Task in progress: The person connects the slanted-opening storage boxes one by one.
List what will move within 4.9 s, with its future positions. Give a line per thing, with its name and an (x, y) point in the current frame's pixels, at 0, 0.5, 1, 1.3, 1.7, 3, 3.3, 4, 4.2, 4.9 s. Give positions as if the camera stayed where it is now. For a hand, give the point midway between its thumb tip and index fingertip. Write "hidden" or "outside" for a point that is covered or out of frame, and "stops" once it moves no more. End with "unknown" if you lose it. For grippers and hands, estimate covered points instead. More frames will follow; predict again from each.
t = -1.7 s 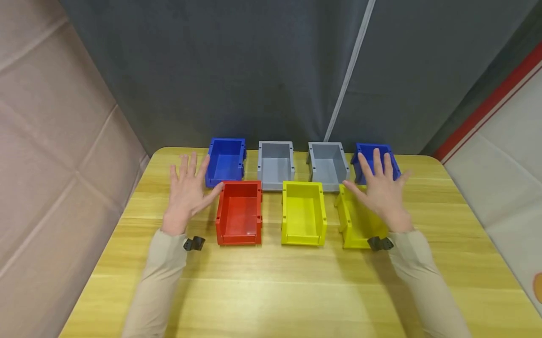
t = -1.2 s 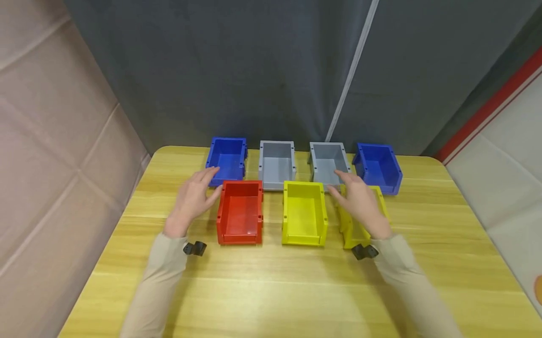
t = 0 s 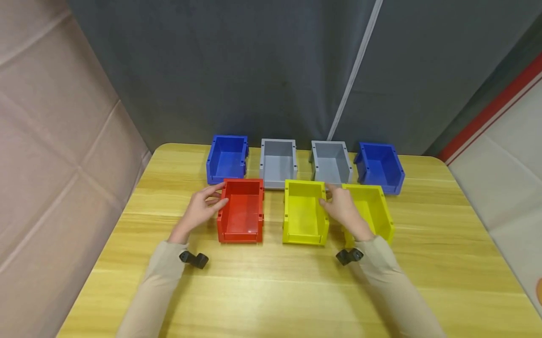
yellow storage box: (306, 212) (305, 212) (305, 210) (302, 207) (292, 203) (286, 203) stops
right hand: (324, 191) (325, 192) (324, 189) (321, 185) (311, 180) (305, 181) (304, 182) (303, 182) (290, 178) (259, 192)

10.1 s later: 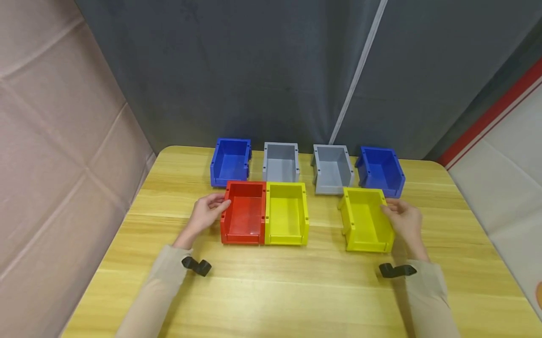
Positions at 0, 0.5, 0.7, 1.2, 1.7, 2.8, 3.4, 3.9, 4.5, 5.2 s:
yellow storage box: (368, 220) (365, 219) (362, 216) (345, 211) (336, 208) (334, 208) (334, 207) (333, 209) (332, 209) hidden
right hand: (388, 204) (385, 203) (382, 200) (366, 193) (357, 190) (356, 192) (356, 192) (354, 189) (311, 188) unknown

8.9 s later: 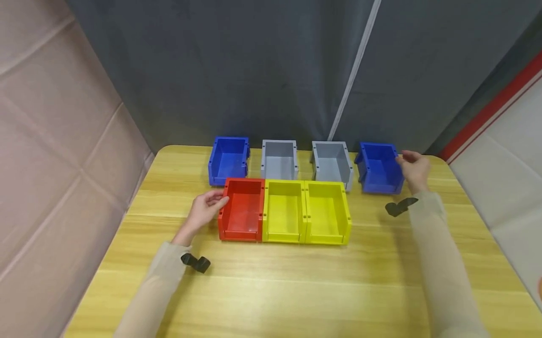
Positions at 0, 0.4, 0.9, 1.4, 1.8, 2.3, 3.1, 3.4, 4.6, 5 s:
blue storage box: (379, 168) (380, 168) (380, 168) (382, 168) (388, 167) (394, 169) (379, 192) (375, 200) (377, 205) (376, 206)
right hand: (403, 154) (401, 160) (401, 159) (404, 159) (411, 158) (418, 159) (406, 181) (400, 188) (402, 193) (400, 196)

